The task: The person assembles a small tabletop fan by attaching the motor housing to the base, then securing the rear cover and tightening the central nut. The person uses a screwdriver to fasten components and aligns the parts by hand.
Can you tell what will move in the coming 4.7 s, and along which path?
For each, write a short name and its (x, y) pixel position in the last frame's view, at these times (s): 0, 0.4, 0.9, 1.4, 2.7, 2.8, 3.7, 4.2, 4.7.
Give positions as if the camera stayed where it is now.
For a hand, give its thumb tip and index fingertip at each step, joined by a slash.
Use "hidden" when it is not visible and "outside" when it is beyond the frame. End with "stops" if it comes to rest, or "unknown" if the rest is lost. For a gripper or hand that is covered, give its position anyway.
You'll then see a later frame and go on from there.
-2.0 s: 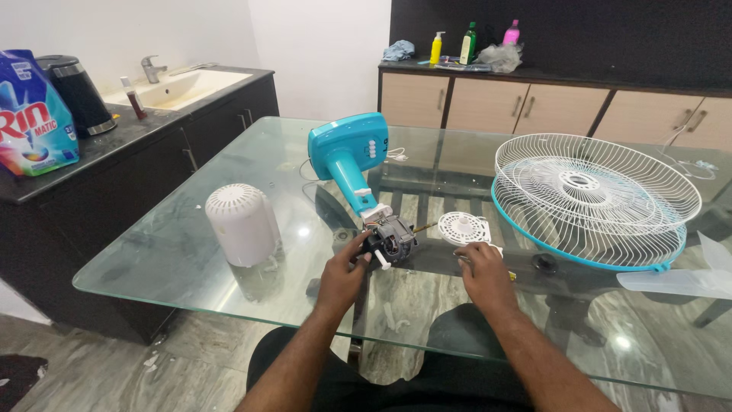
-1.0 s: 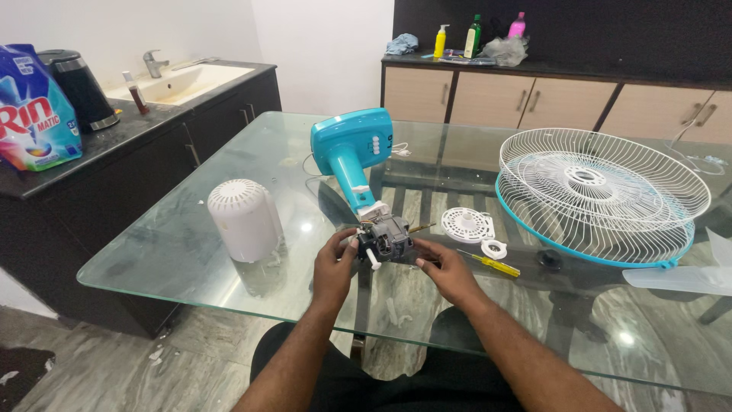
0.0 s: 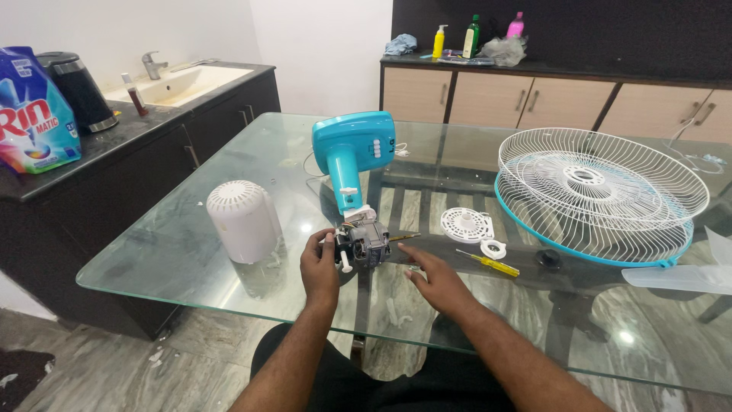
right hand: (406, 275)/(400, 243) (420, 251)/(422, 230) (414, 242)/(412, 236) (424, 235)/(420, 236) (424, 237)/(422, 237) (423, 236)/(421, 238) (422, 234)/(422, 242) (420, 234)/(423, 247) (411, 246)/(411, 231)

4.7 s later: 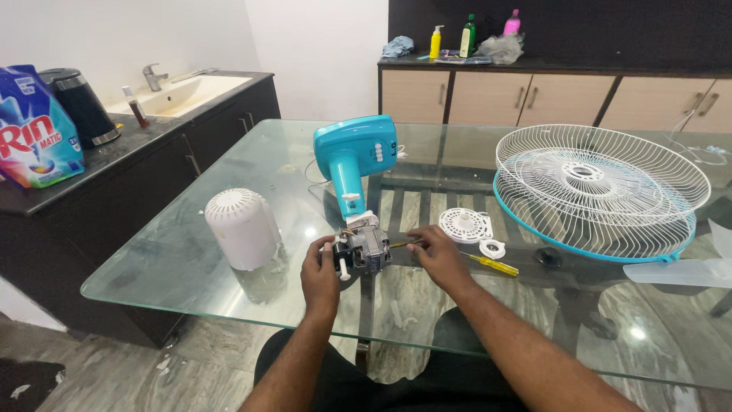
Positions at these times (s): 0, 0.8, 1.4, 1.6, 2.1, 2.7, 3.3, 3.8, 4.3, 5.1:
white plastic motor cover: (242, 229) (242, 229) (242, 229) (242, 229) (242, 229) (242, 229) (242, 229) (242, 229) (244, 228) (251, 253)
left hand: (327, 245)/(335, 239) (324, 247)/(331, 239) (323, 248)/(330, 240) (324, 248)/(330, 240) (323, 249)/(327, 241) (338, 247)/(331, 237) (293, 250)/(287, 237) (251, 228)/(208, 195) (252, 234)/(219, 206) (247, 267)/(202, 241)
right hand: (408, 247)/(408, 233) (415, 245)/(419, 238) (413, 249)/(415, 240) (413, 251)/(415, 240) (415, 249)/(415, 238) (400, 263)/(401, 239) stops

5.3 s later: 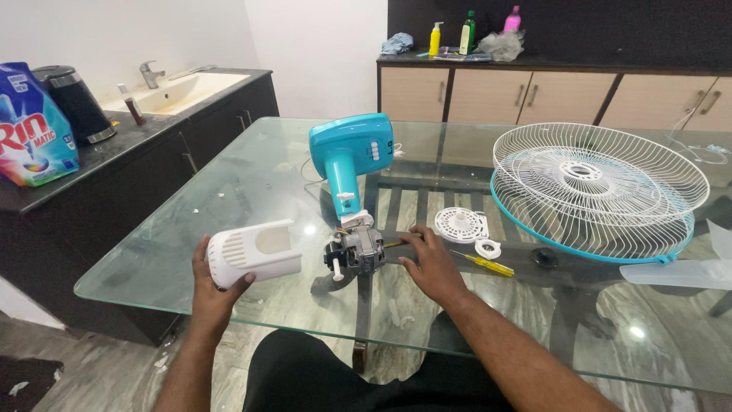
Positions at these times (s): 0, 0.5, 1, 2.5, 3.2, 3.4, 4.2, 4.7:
white plastic motor cover: (253, 253) (271, 247) (274, 245) (301, 265) (310, 259) (305, 260) (298, 261) (302, 256)
left hand: (253, 276)/(205, 240) (249, 261)/(221, 248) (263, 269)/(229, 237) (271, 254)/(277, 259) (285, 256)/(274, 250) (278, 256)/(268, 250) (268, 250)/(262, 254) (270, 246)/(270, 245)

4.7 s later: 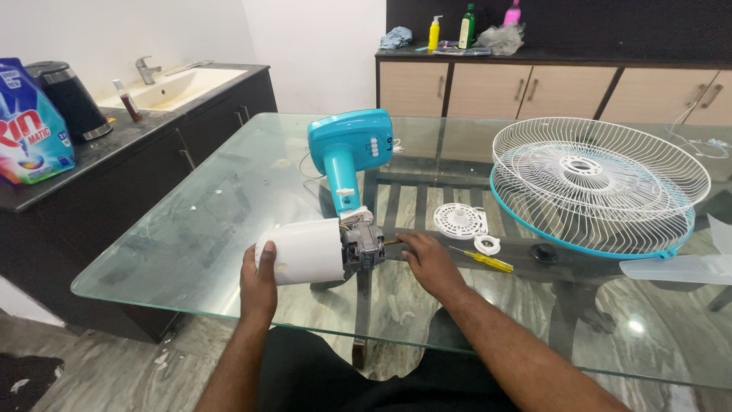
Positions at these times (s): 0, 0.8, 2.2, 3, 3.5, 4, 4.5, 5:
left hand: (268, 244)/(268, 243) (280, 241)/(277, 237) (282, 250)/(277, 240) (287, 250)/(276, 238) (274, 255)/(274, 241) (267, 254)/(282, 240) (263, 256)/(279, 244) (261, 255)/(283, 240)
right hand: (404, 254)/(399, 236) (395, 254)/(397, 243) (388, 244)/(384, 243) (385, 245)/(382, 246) (381, 245)/(378, 249) (370, 261)/(369, 255) (355, 246)/(364, 254) (349, 253)/(361, 258)

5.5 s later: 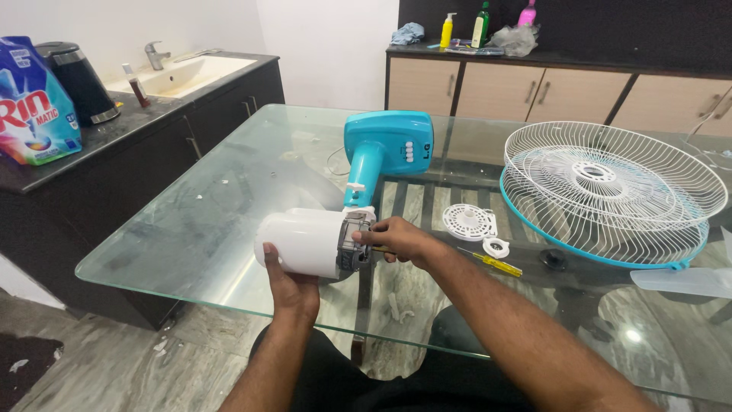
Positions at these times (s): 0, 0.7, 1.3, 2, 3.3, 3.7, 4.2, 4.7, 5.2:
white plastic motor cover: (300, 243) (297, 236) (324, 239) (327, 240) (332, 239) (331, 240) (335, 239) (330, 246) (330, 246)
left hand: (263, 249)/(287, 232) (258, 241)/(276, 225) (292, 244)/(296, 232) (273, 249)/(306, 230) (316, 254)/(291, 223) (316, 265)/(291, 217) (298, 262)/(303, 219) (323, 276)/(293, 215) (331, 278)/(297, 221)
right hand: (353, 238)/(368, 250) (350, 238)/(362, 250) (356, 239)/(358, 240) (366, 252)/(361, 238) (369, 242)/(368, 242) (367, 243)/(364, 238) (365, 245)/(363, 239) (359, 251)/(360, 248) (360, 249)/(366, 236)

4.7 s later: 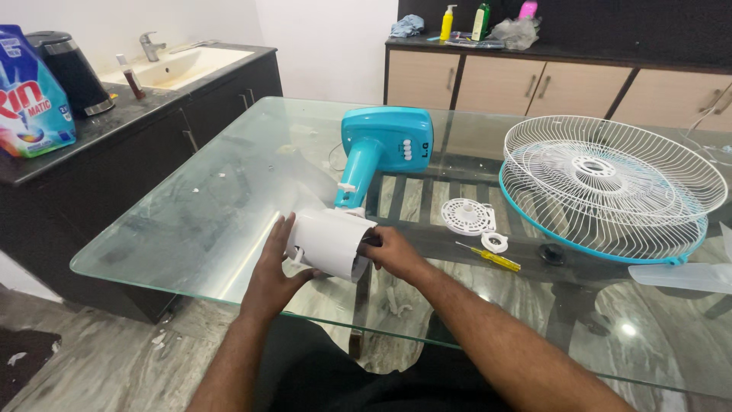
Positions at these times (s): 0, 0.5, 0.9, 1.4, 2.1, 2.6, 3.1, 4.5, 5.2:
teal table fan body with motor: (356, 181) (356, 180) (356, 181) (358, 180) (356, 181) (353, 181) (351, 178) (359, 147) (370, 148)
white plastic motor cover: (328, 243) (328, 242) (329, 245) (329, 243) (327, 244) (317, 242) (309, 239) (295, 151) (306, 88)
left hand: (321, 273)/(291, 211) (329, 274)/(295, 217) (320, 271)/(291, 217) (322, 268)/(284, 217) (307, 260)/(290, 259) (282, 249)/(280, 250) (275, 243)/(280, 250) (250, 88)/(232, 118) outside/(274, 16)
right hand: (357, 247)/(358, 245) (359, 245)/(364, 233) (357, 249)/(359, 243) (362, 256)/(365, 238) (365, 260)/(363, 250) (357, 269)/(356, 256) (360, 259)/(357, 249) (431, 173)/(457, 158) (424, 196)/(429, 192)

